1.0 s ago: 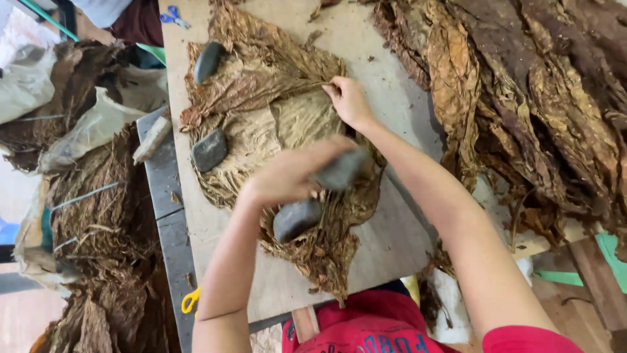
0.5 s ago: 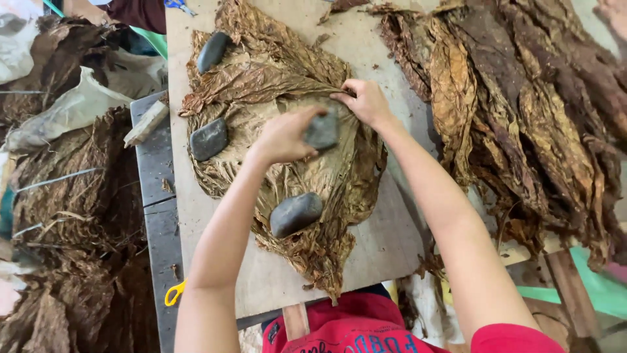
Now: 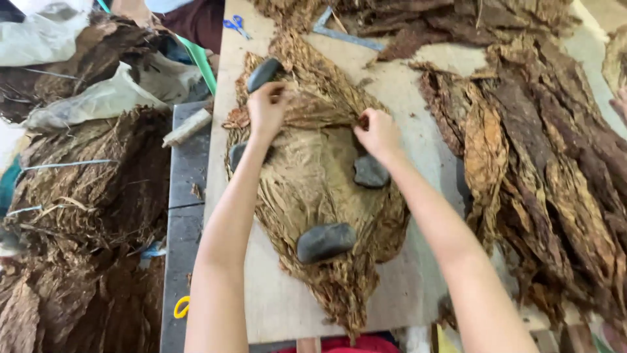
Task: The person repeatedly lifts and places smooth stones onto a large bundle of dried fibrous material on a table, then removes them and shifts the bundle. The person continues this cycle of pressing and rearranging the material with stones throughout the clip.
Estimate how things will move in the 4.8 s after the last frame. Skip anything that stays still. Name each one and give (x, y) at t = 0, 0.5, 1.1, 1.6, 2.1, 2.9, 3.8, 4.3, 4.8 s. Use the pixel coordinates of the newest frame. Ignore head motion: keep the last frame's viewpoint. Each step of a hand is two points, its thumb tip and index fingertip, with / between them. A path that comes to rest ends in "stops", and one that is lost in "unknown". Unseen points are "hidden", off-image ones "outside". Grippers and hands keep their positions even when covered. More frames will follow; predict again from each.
smooth dark oval stone: (263, 75) (273, 72) (281, 70) (287, 16) (305, 2) (294, 48) stops
dark gray rectangular stone: (240, 156) (240, 156) (240, 156) (240, 156) (240, 156) (240, 156) (240, 156) (242, 160) (269, 118)
large tan tobacco leaf: (313, 172) (317, 187) (317, 161) (320, 147) (317, 143) (322, 168) (324, 157) (314, 160) (317, 157)
left hand: (296, 97)/(293, 88) (280, 81)/(260, 78) (276, 89)/(274, 61) (286, 34)/(289, 5) (299, 22)/outside (287, 60)/(281, 42) (264, 125)/(250, 121) (249, 118)/(250, 105) (244, 134)/(239, 105)
right hand: (353, 127)/(357, 120) (318, 98)/(303, 78) (310, 27)/(315, 27) (343, 3)/outside (355, 81)/(353, 86) (358, 106)/(358, 106) (346, 72)/(362, 61) (258, 174)/(247, 142) (266, 137)/(277, 107)

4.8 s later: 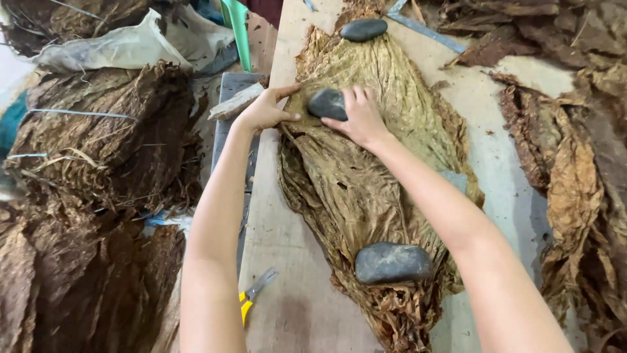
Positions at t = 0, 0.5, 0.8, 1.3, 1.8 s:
dark gray rectangular stone: (329, 104) (303, 98) stops
large rounded blue-gray stone: (393, 263) (393, 263) (381, 250) (377, 253) (359, 220)
left hand: (303, 118)/(301, 84) (318, 152)/(298, 121) (301, 155)/(310, 142) (311, 198)/(313, 171) (309, 215)/(314, 173)
right hand: (323, 124)/(341, 94) (316, 104)/(319, 79) (374, 255)/(373, 232) (371, 276)/(368, 231) (347, 232)/(348, 200)

